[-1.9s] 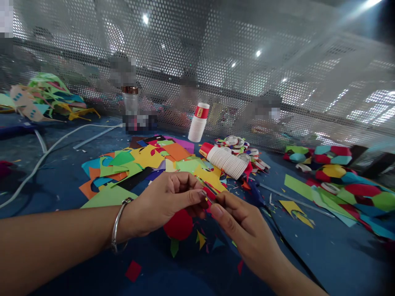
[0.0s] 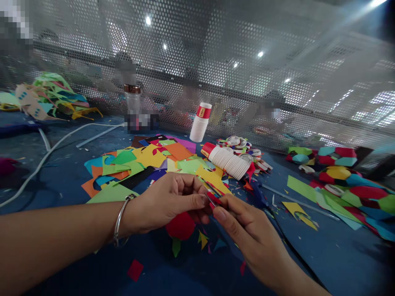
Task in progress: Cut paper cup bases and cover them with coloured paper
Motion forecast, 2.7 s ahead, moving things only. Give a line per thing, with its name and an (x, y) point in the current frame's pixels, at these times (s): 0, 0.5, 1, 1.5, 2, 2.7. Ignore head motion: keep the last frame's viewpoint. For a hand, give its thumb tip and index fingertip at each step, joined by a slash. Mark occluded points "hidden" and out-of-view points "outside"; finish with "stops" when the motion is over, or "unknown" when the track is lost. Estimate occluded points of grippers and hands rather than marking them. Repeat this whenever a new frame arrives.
red paper-covered cup base: (180, 224) (180, 224) (180, 224) (180, 224) (180, 224) (186, 204)
small snip scissors: (214, 203) (215, 197) (222, 186) (219, 187) (224, 201) (225, 204)
left hand: (216, 197)/(204, 199) (215, 195)/(204, 199) (203, 191)/(198, 194) (204, 216)/(196, 219) (189, 247)/(192, 205) (189, 221)/(195, 190)
right hand: (215, 209)/(211, 224) (215, 205)/(215, 221) (222, 190)/(225, 209) (220, 191)/(223, 206) (214, 201)/(221, 211) (221, 207)/(226, 207)

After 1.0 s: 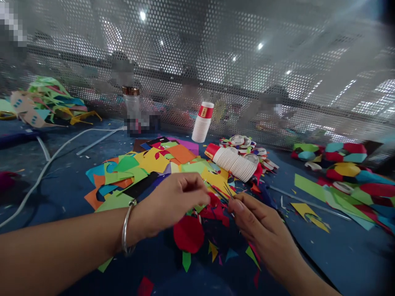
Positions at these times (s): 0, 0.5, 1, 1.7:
red paper-covered cup base: (189, 234) (189, 234) (189, 234) (194, 215)
small snip scissors: (231, 195) (228, 194) (233, 209) (234, 210)
left hand: (213, 202)/(207, 205) (214, 227)/(205, 229) (201, 265)/(200, 215) (201, 237)/(203, 200)
right hand: (232, 200)/(236, 219) (230, 200)/(233, 215) (224, 210)/(231, 219) (231, 214)/(235, 213)

